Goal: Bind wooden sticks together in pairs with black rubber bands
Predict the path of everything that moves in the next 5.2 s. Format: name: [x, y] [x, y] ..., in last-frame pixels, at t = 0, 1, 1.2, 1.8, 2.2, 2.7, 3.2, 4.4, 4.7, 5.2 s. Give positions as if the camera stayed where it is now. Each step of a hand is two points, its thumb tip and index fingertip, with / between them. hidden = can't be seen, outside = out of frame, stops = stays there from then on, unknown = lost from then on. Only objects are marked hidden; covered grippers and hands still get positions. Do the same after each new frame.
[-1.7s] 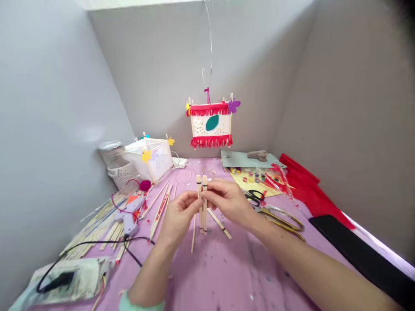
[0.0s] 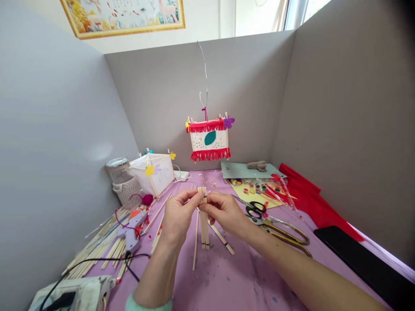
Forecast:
right hand: [200, 205]/[206, 214] [198, 206]/[202, 217] [198, 207]/[203, 217] [198, 206]/[201, 215] [201, 206]/[207, 220] [200, 205]/[209, 217] [203, 204]/[202, 197] [205, 203]/[199, 199] [203, 193]/[204, 195] [204, 197]/[203, 193]

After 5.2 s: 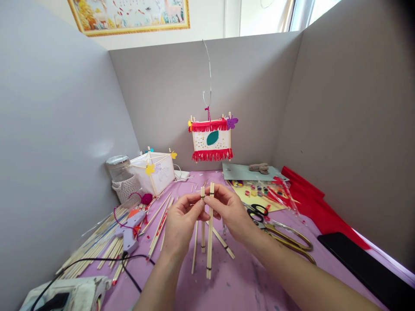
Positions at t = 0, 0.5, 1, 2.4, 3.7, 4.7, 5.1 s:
banded pair of wooden sticks: [211, 229] [207, 221] [208, 214] [205, 221] stops
left hand: [206, 200]/[205, 196] [200, 196]/[202, 198] [200, 197]/[203, 198] [199, 198]/[199, 197] [193, 207]/[193, 207] [203, 248]/[206, 254] [202, 250]/[205, 252]
right hand: [206, 198]/[205, 194] [204, 199]/[209, 203] [206, 200]/[212, 206] [201, 213]/[200, 221] [201, 223]/[207, 232] [201, 225]/[208, 233] [201, 224]/[210, 232]

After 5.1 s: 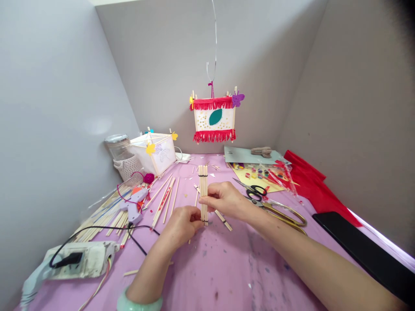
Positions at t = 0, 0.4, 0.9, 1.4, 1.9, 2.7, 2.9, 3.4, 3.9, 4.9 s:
banded pair of wooden sticks: [202, 196] [202, 196] [202, 196] [202, 197] [202, 196] [203, 196] [203, 196] [202, 196] [202, 196] [208, 225]
banded pair of wooden sticks: [206, 196] [205, 196] [206, 196] [206, 197] [206, 196] [207, 196] [207, 196] [206, 196] [205, 196] [213, 224]
left hand: [201, 223]/[204, 224] [203, 223]/[203, 225] [204, 223]/[203, 224] [199, 181]/[203, 176] [203, 177]/[205, 178] [200, 225]/[203, 225] [204, 221]/[205, 222] [198, 223]/[201, 225] [202, 222]/[204, 225] [209, 220]/[203, 231]
right hand: [201, 199]/[210, 207] [201, 200]/[209, 207] [201, 199]/[208, 206] [201, 200]/[205, 207] [202, 201]/[205, 208] [202, 200]/[206, 207] [202, 200]/[206, 207] [201, 201]/[207, 208] [202, 200]/[208, 207] [226, 177]/[230, 178]

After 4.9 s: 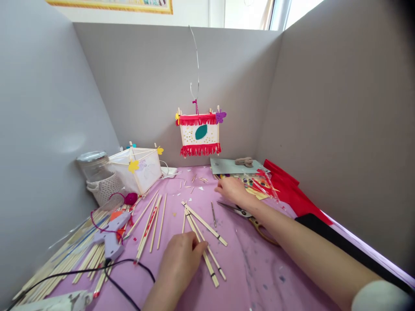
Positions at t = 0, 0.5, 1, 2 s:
gray-green folder: [231, 167] [231, 167] [231, 165] [240, 161]
yellow paper sheet: [253, 192] [236, 186] [234, 183] [235, 178]
right hand: [216, 190]/[219, 191] [221, 184]/[224, 181] [225, 175]/[228, 173] [238, 167]/[238, 168]

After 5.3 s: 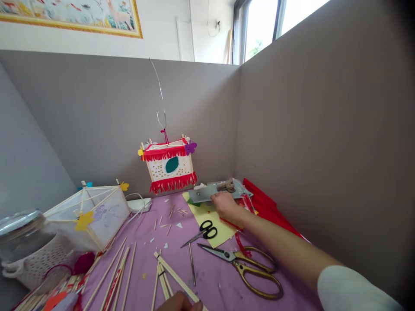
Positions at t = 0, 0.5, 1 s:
gray-green folder: [211, 193] [213, 209] hidden
yellow paper sheet: [213, 225] [219, 235] hidden
right hand: [217, 203]/[215, 202] [221, 219]/[219, 211] [210, 186]/[210, 178]

